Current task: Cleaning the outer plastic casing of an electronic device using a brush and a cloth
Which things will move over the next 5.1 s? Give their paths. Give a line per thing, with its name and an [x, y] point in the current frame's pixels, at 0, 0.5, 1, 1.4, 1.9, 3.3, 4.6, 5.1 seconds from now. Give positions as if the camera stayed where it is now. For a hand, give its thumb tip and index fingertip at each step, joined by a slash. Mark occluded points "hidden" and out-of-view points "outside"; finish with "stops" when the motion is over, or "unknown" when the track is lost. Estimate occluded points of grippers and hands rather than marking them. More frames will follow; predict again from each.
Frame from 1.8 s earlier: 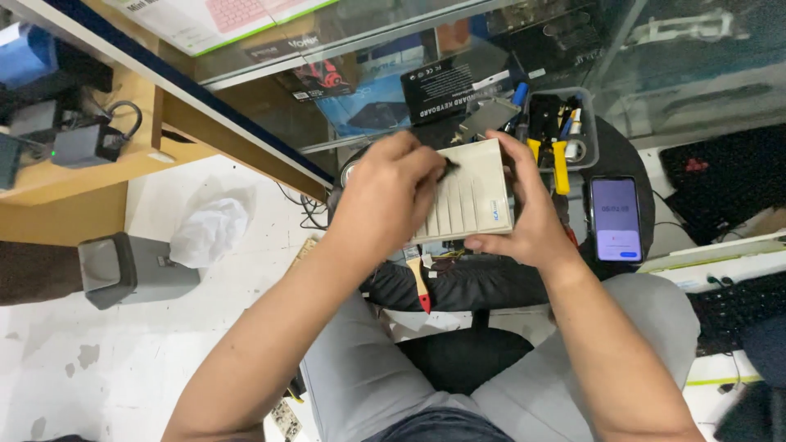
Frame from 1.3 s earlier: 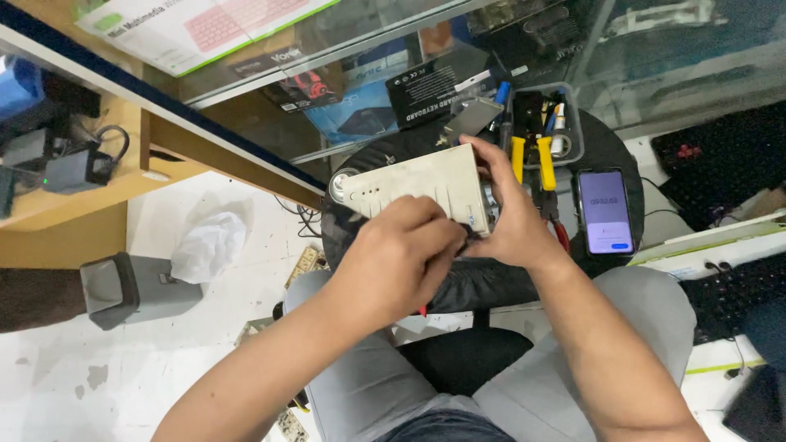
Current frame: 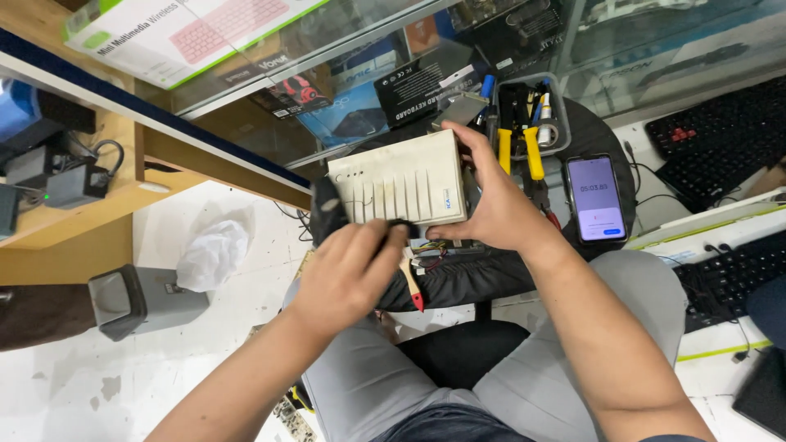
beige vented electronic device: [397, 187] [403, 183] [410, 180] [412, 174] [412, 184] [399, 183] [420, 198] [413, 197]
black cloth: [344, 219] [450, 222] [415, 222] [289, 252] [322, 260] [290, 386] [328, 234] [351, 275]
left hand: [403, 248]/[406, 237] [461, 234]/[456, 235] [458, 242]/[451, 238] [362, 256]/[361, 251] [321, 243]/[327, 229] [267, 351]/[272, 345] [331, 247]/[331, 238] [356, 278]/[355, 279]
right hand: [427, 240]/[445, 124] [439, 234]/[448, 123] [440, 232]/[447, 123] [455, 216]/[447, 119] [450, 219]/[449, 120] [391, 216]/[366, 157] [412, 219]/[394, 169] [403, 216]/[373, 168]

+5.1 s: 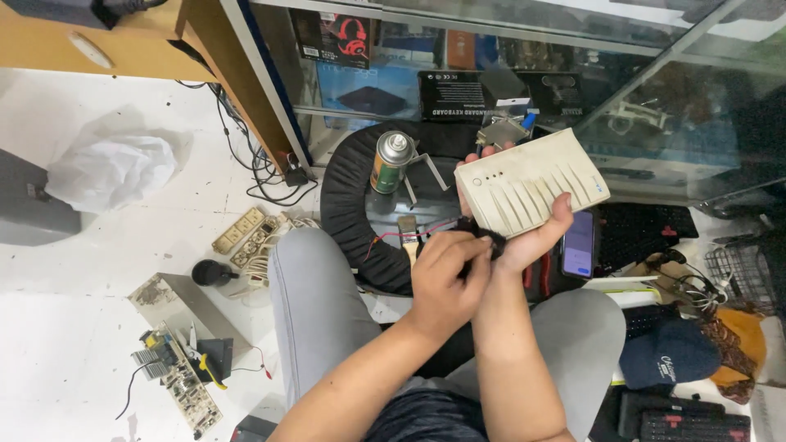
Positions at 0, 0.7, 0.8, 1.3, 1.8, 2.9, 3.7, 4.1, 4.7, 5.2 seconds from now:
beige vented electronic device: [531, 187] [536, 188] [533, 192] [522, 188] [520, 191] [513, 203] [510, 204] [510, 204] [502, 209] [517, 211]
black cloth: [481, 236] [462, 233] [459, 224] [469, 235] [480, 239] [529, 156] [443, 277] [536, 302] [517, 174] [507, 222]
left hand: [483, 240]/[489, 239] [474, 232]/[479, 231] [464, 221]/[468, 219] [470, 242]/[476, 237] [483, 252]/[494, 246] [527, 158]/[523, 157] [412, 260]/[409, 252] [420, 242]/[435, 243] [442, 222]/[476, 200] [418, 232]/[472, 202]
right hand: [569, 197]/[512, 147] [567, 197]/[530, 153] [567, 200]/[527, 154] [561, 203]/[514, 156] [560, 204]/[509, 157] [562, 218]/[520, 169] [497, 286]/[484, 246] [540, 298]/[552, 289] [499, 215]/[497, 175] [492, 267]/[489, 212]

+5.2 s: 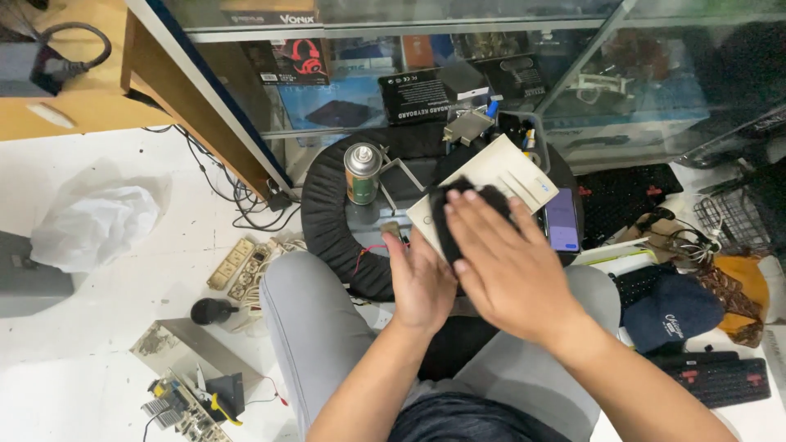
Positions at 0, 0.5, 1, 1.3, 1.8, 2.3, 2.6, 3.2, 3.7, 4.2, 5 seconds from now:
beige vented electronic device: [481, 199] [485, 192] [489, 205] [475, 202] [470, 199] [484, 205] [482, 205] [490, 211] [493, 203] [517, 222] [512, 220]
black cloth: [467, 214] [455, 207] [491, 254] [520, 308] [453, 178] [503, 190] [551, 191] [466, 309] [384, 230] [481, 281] [466, 229]
left hand: [388, 237]/[436, 198] [407, 230]/[438, 195] [408, 234]/[456, 201] [420, 228]/[439, 202] [394, 217]/[425, 191] [398, 224]/[436, 191] [443, 223]/[424, 202] [468, 320]/[440, 266] [389, 239]/[376, 207] [497, 324]/[480, 271] [484, 259]/[463, 206]
right hand: [460, 260]/[449, 207] [443, 247]/[427, 201] [491, 296]/[472, 258] [561, 294]/[535, 264] [453, 214]/[441, 175] [514, 231]/[514, 181] [520, 228]/[551, 184] [472, 327]/[477, 312] [523, 251]/[495, 228] [549, 227]/[558, 186] [539, 228]/[554, 183]

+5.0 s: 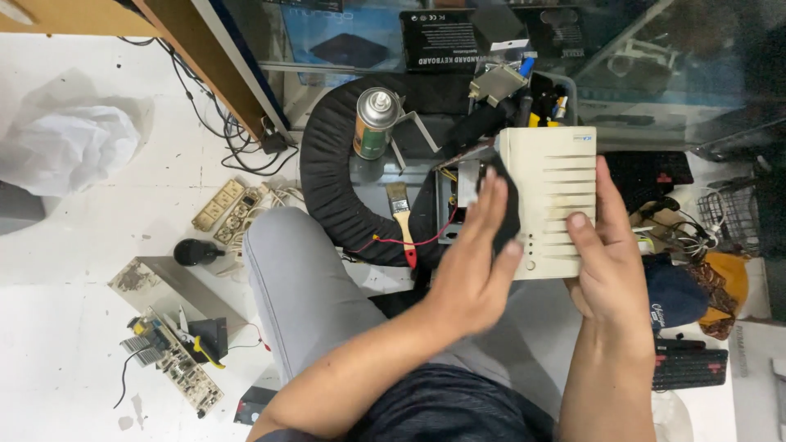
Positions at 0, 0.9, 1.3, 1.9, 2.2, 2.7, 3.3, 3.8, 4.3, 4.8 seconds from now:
beige vented electronic device: [549, 203] [554, 193] [564, 193] [567, 193] [564, 187] [551, 184] [537, 189] [528, 191] [543, 189] [542, 187]
black cloth: [502, 209] [521, 227] [547, 128] [547, 139] [532, 229] [507, 283] [499, 270] [490, 272] [484, 257] [487, 251]
left hand: [518, 246]/[503, 181] [537, 287]/[548, 228] [564, 174]/[556, 112] [563, 191]/[552, 126] [543, 300]/[554, 232] [498, 302]/[511, 267] [500, 273]/[524, 251] [491, 267]/[509, 242] [499, 269]/[520, 253] [501, 253]/[523, 251]
right hand: [579, 215]/[602, 165] [581, 204]/[602, 163] [584, 205]/[605, 162] [585, 201]/[607, 159] [590, 199]/[608, 159] [604, 221]/[571, 191] [583, 233]/[548, 197] [560, 249]/[528, 211] [579, 243]/[550, 201] [574, 245]/[540, 209]

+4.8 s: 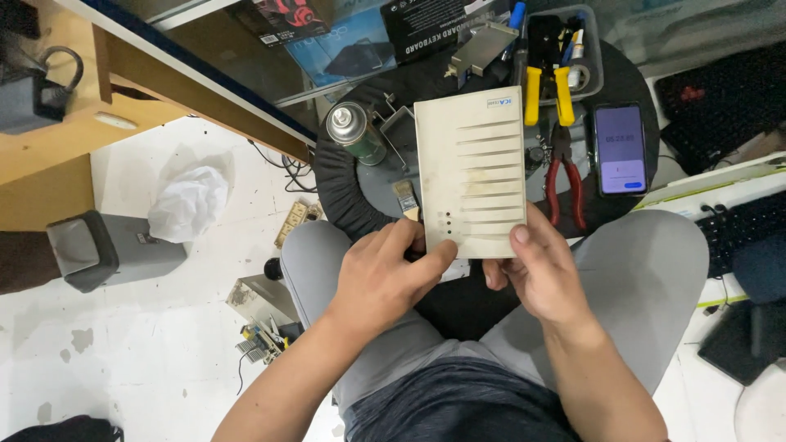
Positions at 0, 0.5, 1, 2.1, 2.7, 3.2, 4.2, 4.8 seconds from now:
beige vented electronic device: [470, 173] [474, 172] [469, 173] [484, 173] [480, 189] [453, 170] [471, 164] [477, 162]
black cloth: [414, 254] [414, 261] [405, 211] [465, 219] [499, 92] [503, 229] [452, 292] [449, 327]
left hand: [435, 252]/[451, 248] [436, 256]/[454, 245] [393, 208]/[396, 188] [452, 278]/[496, 241] [524, 159]/[544, 89] [497, 304]/[535, 269] [429, 326]/[448, 293] [399, 300]/[412, 314]
right hand: [521, 229]/[492, 193] [537, 226]/[501, 185] [537, 232]/[499, 186] [549, 219]/[507, 187] [532, 217]/[488, 190] [519, 235]/[484, 224] [555, 215]/[522, 175] [478, 288]/[474, 302]

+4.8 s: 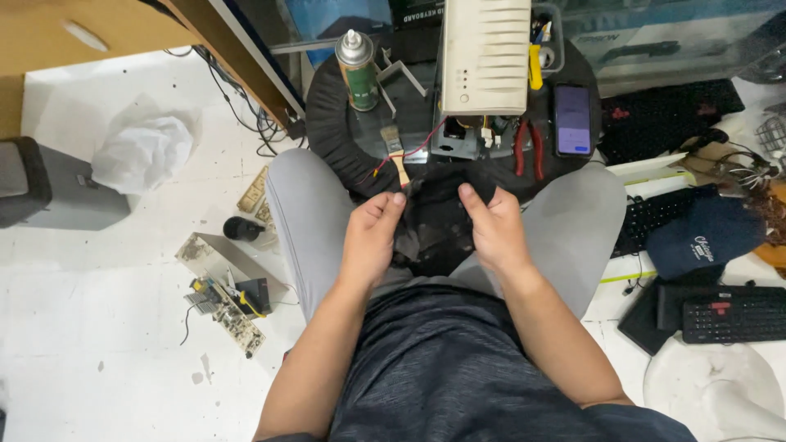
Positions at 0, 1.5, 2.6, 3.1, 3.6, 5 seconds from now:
beige vented electronic device: [485, 52] [485, 52] [458, 59] [497, 50] stops
black cloth: [435, 221] [427, 224] [392, 72] [434, 91] [421, 119] [439, 26]
left hand: [391, 197]/[401, 212] [408, 206]/[413, 185] [417, 60]/[411, 62] [449, 101]/[451, 85] [417, 120]/[426, 91] [437, 0]/[449, 26]
right hand: [466, 181]/[460, 197] [433, 218]/[436, 189] [504, 43]/[516, 23] [480, 25]/outside [450, 66]/outside [461, 77]/outside

